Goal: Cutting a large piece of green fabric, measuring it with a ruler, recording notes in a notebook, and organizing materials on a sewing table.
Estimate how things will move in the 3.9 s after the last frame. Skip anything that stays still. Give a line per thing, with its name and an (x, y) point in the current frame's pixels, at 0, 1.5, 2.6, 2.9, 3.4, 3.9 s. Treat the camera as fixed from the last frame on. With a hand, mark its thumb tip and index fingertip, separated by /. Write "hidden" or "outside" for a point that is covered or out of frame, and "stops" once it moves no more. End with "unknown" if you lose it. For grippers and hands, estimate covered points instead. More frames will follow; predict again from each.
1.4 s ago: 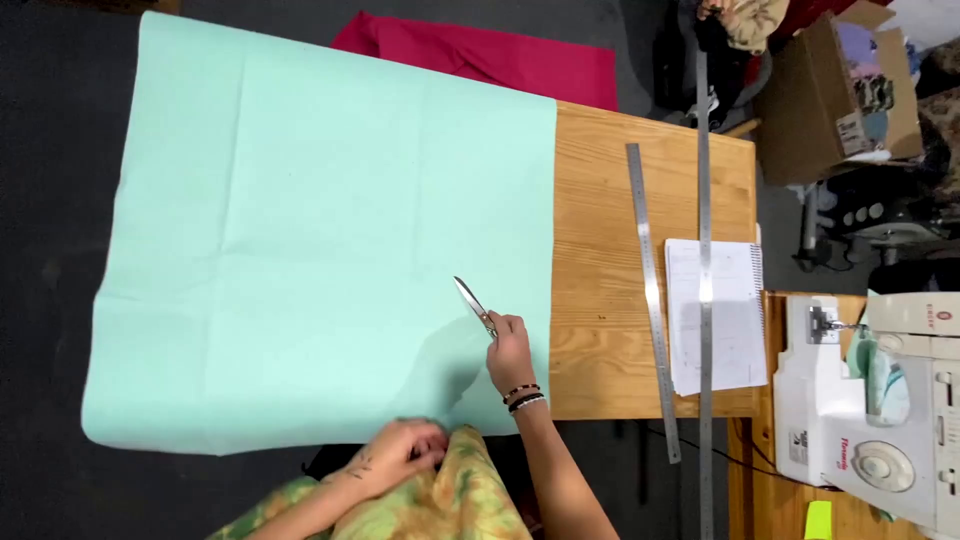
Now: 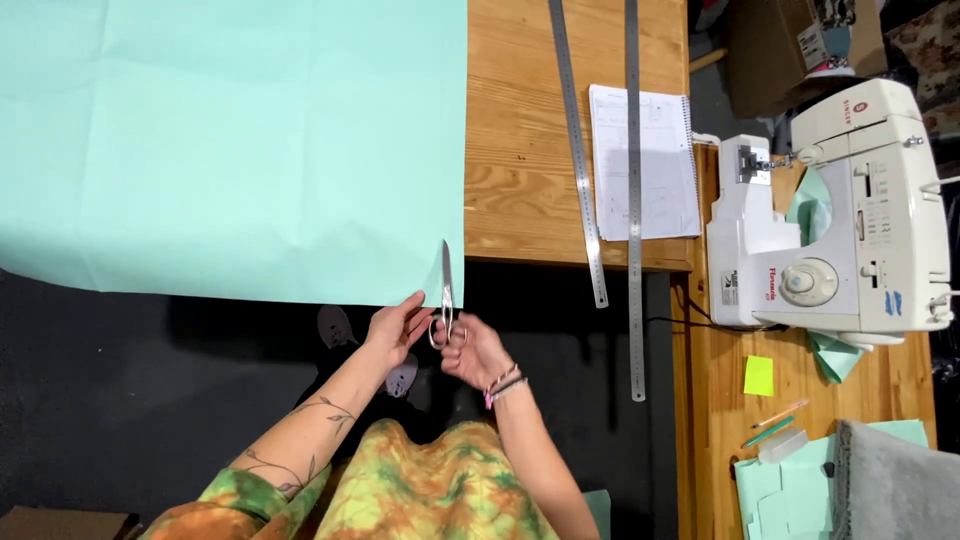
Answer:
metal scissors: (447, 297) (441, 329) (440, 335) (442, 325) (445, 314) (444, 313)
large mint green fabric sheet: (225, 105) (233, 137) (232, 131) (229, 131) (232, 136) (237, 141)
left hand: (423, 291)/(416, 304) (430, 294)/(422, 304) (432, 298)/(422, 305) (432, 298)/(422, 307) (434, 311)/(428, 317) (435, 326)/(428, 336)
right hand: (457, 315)/(435, 325) (422, 351)/(433, 379) (417, 354)/(435, 383) (419, 346)/(432, 375) (420, 334)/(434, 365) (421, 329)/(433, 360)

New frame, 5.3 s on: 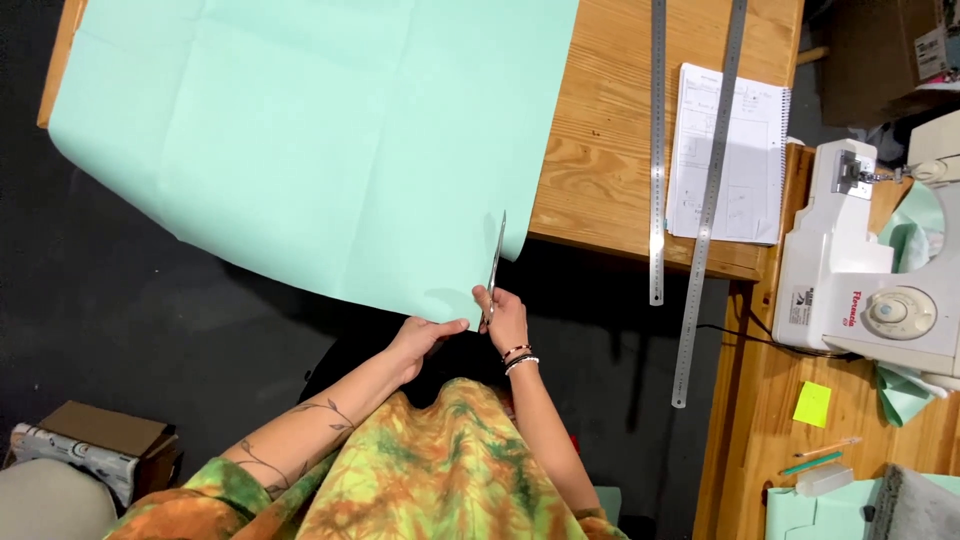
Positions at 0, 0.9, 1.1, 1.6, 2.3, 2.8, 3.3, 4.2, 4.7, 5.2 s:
metal scissors: (494, 274) (494, 271) (499, 264) (501, 256) (505, 260) (503, 253) (508, 237) (510, 227) (516, 207) (520, 195)
large mint green fabric sheet: (318, 98) (322, 114) (322, 120) (323, 123) (329, 70) stops
left hand: (477, 322)/(462, 326) (466, 347)/(453, 349) (466, 353)/(454, 354) (462, 359)/(454, 358) (456, 110)/(441, 58) (464, 110)/(455, 73) stops
right hand: (472, 285)/(479, 315) (470, 281)/(480, 313) (473, 274)/(485, 308) (474, 269)/(484, 300) (484, 277)/(491, 310) (478, 270)/(485, 296) (481, 254)/(488, 280) (483, 240)/(490, 271) (490, 220)/(499, 255) (499, 209)/(503, 240)

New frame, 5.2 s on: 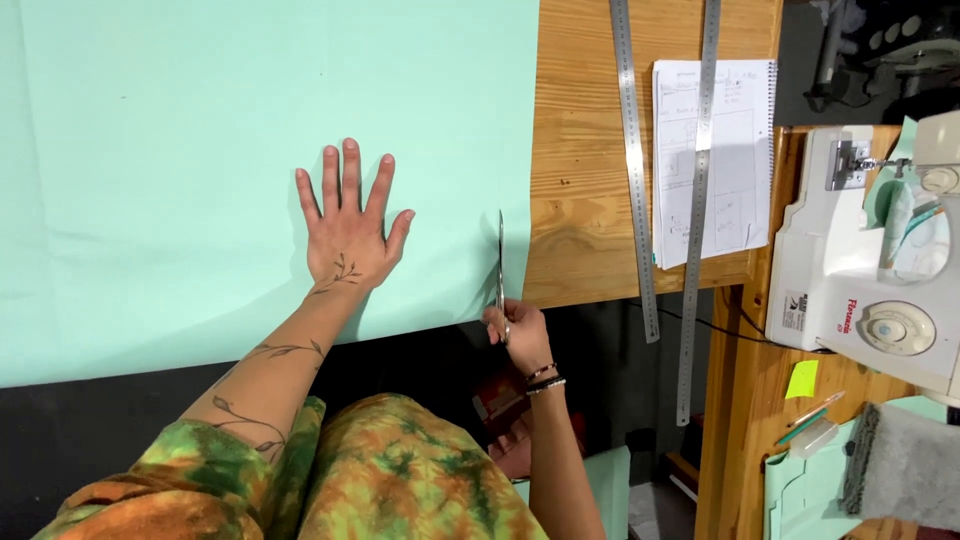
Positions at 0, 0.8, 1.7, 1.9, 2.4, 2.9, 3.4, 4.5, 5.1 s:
metal scissors: (501, 278) (501, 254) (500, 235) (501, 226) (502, 216) (504, 189) (508, 156) (510, 137) (507, 115)
left hand: (413, 212)/(391, 157) (415, 210)/(395, 155) (412, 186)/(394, 129) (415, 85)/(394, 27) outside outside outside (436, 135)/(433, 112) (496, 273)/(535, 267)
right hand: (482, 302)/(494, 335) (477, 280)/(483, 306) (476, 264)/(480, 286) (478, 251)/(484, 276) (481, 250)/(493, 273) (481, 220)/(494, 246) (482, 188)/(502, 220) (489, 161)/(497, 196) (487, 146)/(489, 167)

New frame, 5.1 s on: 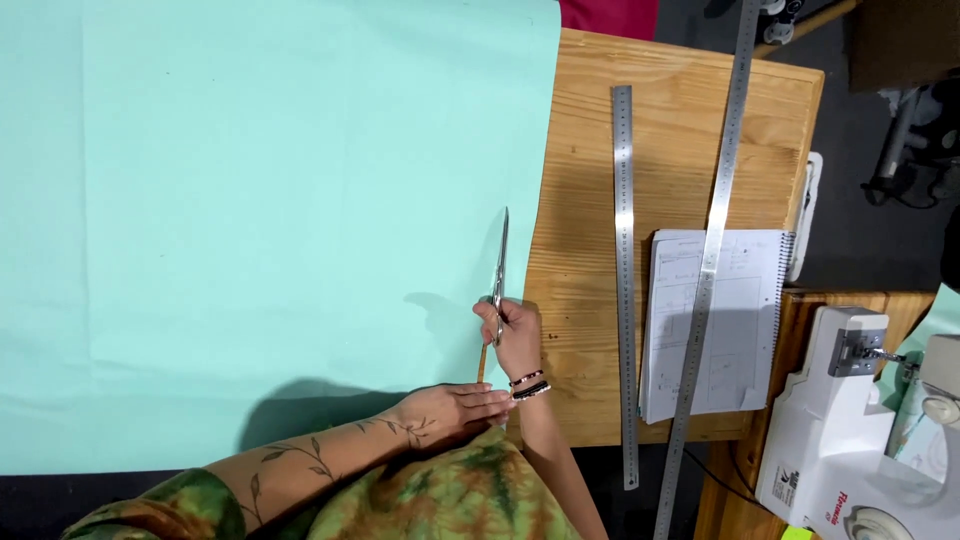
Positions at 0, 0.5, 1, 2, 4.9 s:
metal scissors: (499, 276) (502, 258) (506, 242) (513, 191) (535, 132)
left hand: (476, 409)/(511, 413) (475, 418)/(509, 413) (479, 422)/(510, 413) (479, 424)/(506, 411) (451, 374)/(451, 363)
right hand: (476, 304)/(477, 322) (483, 286)/(477, 298) (483, 266)/(484, 289) (490, 212)/(501, 251) (515, 149)/(522, 197)

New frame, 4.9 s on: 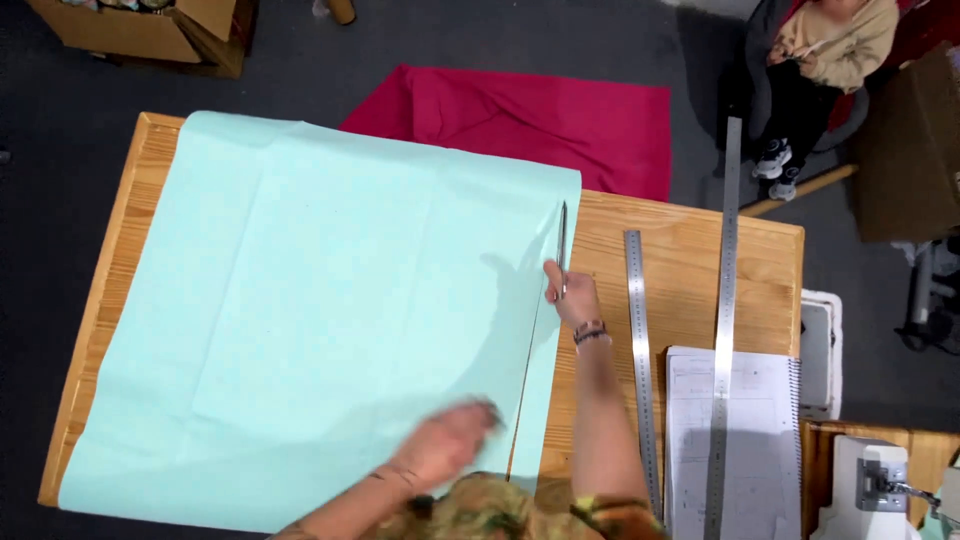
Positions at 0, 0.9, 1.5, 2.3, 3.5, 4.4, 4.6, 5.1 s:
metal scissors: (561, 252) (539, 367) (520, 483) (594, 358) (621, 318) (605, 302) (597, 297) (594, 294)
large mint green fabric sheet: (338, 337) (352, 324) (352, 358) (329, 377) (349, 340) (357, 328) stops
left hand: (480, 451)/(480, 441) (115, 348)/(109, 344) (87, 481)/(91, 489) (411, 339)/(411, 312) (562, 262)/(558, 267) stops
right hand: (546, 263)/(550, 300) (507, 378)/(528, 399) (495, 504)/(523, 528) (593, 389)/(604, 410) (631, 348)/(657, 350) (625, 334)/(644, 329) (618, 326)/(639, 321) (610, 320)/(637, 317)

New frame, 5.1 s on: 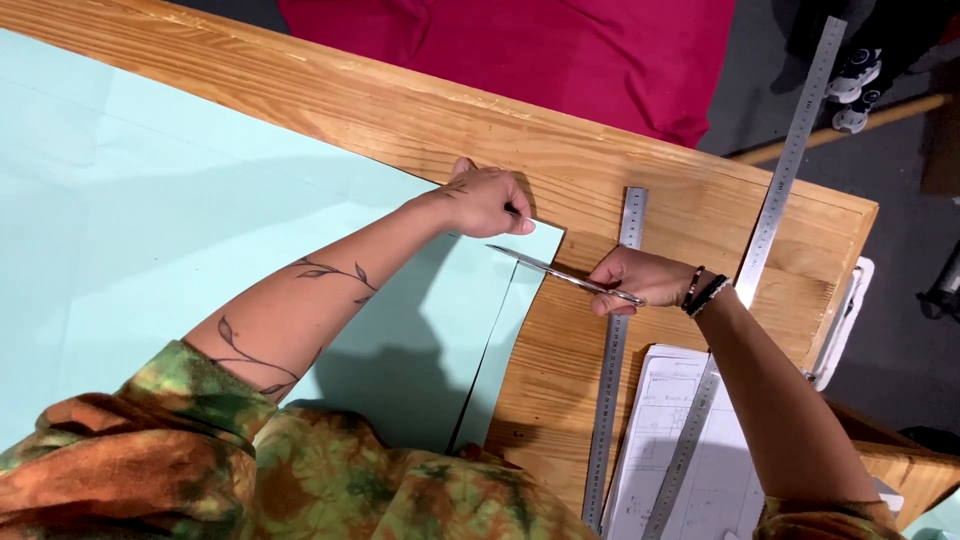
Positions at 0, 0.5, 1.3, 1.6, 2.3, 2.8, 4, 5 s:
metal scissors: (566, 276) (564, 275) (566, 274) (555, 268) (529, 267) (514, 260) (475, 242) (436, 231)
large mint green fabric sheet: (210, 318) (208, 321) (211, 319) (207, 315) (229, 307) stops
left hand: (529, 228)/(528, 232) (527, 227)/(527, 233) (526, 226)/(526, 231) (529, 225)/(530, 228) (530, 236)/(532, 223) (330, 286)/(302, 242) stops
right hand: (579, 316)/(615, 314) (581, 317)/(616, 313) (585, 318)/(623, 305) (571, 309)/(610, 301) (537, 308)/(580, 297) (525, 307)/(572, 295) (491, 282)/(530, 266) (448, 271)/(492, 255)

